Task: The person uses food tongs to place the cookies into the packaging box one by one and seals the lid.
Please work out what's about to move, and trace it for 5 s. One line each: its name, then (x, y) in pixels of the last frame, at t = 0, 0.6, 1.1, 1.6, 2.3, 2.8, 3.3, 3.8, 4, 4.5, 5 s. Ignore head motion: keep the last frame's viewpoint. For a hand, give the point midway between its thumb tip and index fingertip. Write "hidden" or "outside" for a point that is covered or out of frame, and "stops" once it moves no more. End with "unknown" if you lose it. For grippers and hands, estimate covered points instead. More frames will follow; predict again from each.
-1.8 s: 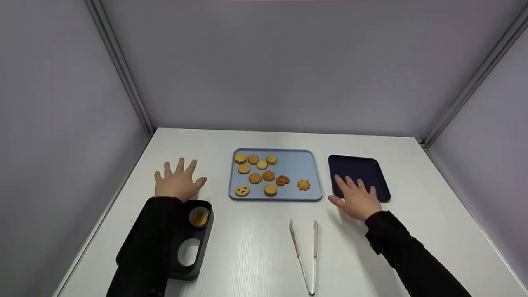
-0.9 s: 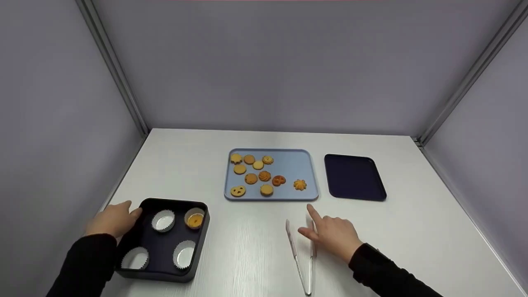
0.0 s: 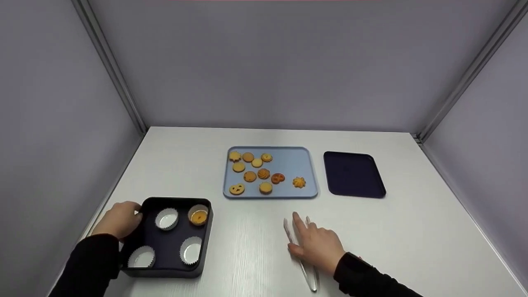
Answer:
dark square packaging box: (167, 237) (181, 235) (198, 236) (226, 238) (247, 240) (251, 242) stops
pale pink food tongs: (303, 253) (311, 237) (320, 220) (321, 208) (318, 205) (321, 204) (322, 204) (323, 202) (322, 200) stops
left hand: (138, 212) (152, 215) (170, 217) (196, 219) (216, 221) (219, 218) stops
right hand: (291, 230) (299, 219) (306, 208) (308, 197) (304, 194) (307, 194) (308, 193) (312, 190) (311, 189) stops

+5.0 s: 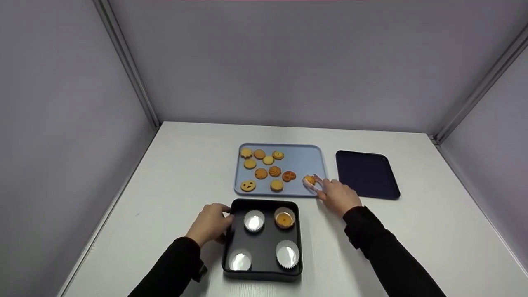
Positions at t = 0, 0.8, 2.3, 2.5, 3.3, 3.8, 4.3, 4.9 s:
pale pink food tongs: (332, 196) (304, 204) (290, 221) (291, 221) (293, 217) (345, 215) (346, 215) (322, 200)
orange flower-shaped cookie: (309, 181) (269, 189) (254, 218) stops
right hand: (319, 190) (288, 196) (270, 216) (270, 217) (275, 212) (333, 195) (336, 199) (308, 189)

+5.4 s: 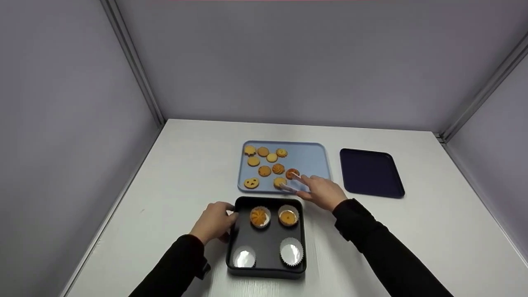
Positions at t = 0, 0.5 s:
right hand: (298, 187) (287, 185)

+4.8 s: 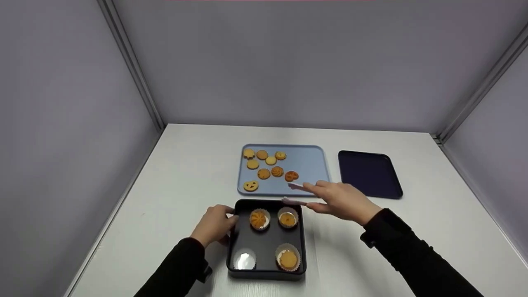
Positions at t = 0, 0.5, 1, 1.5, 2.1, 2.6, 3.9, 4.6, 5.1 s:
pale pink food tongs: (323, 200) (320, 185) (317, 187) (312, 188) stops
brown pretzel-shaped cookie: (291, 177) (291, 177) (291, 177) (291, 177) (291, 176) (287, 176) (284, 177) (282, 179) (277, 178)
right hand: (304, 198) (305, 180) (304, 182) (302, 184) (302, 184) (300, 184) (294, 179) stops

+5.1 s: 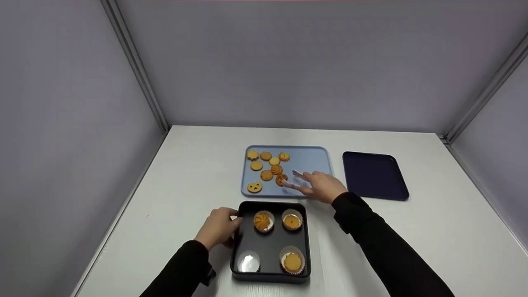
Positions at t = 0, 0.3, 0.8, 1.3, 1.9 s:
pale pink food tongs: (314, 187) (302, 188) (304, 188) (311, 187) (304, 198)
brown pretzel-shaped cookie: (281, 179) (281, 179) (282, 182) (285, 178) (266, 194)
right hand: (300, 184) (290, 185) (292, 186) (296, 182) (286, 196)

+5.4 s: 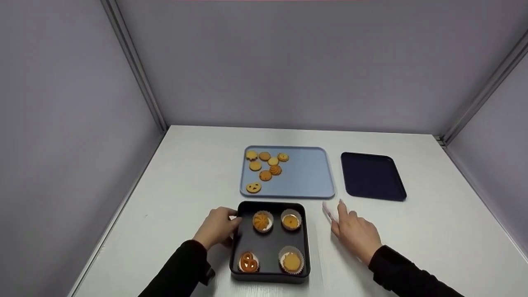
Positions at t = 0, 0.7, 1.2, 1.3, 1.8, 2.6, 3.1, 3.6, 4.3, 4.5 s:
dark navy square lid: (373, 176) (373, 176) (373, 176) (373, 176) (373, 176) (373, 176) (374, 183) (376, 178) (365, 149) (370, 147)
right hand: (337, 214) (337, 223) (340, 213) (344, 209) (356, 195) (367, 199) (374, 208) (376, 191) (385, 158) (391, 150)

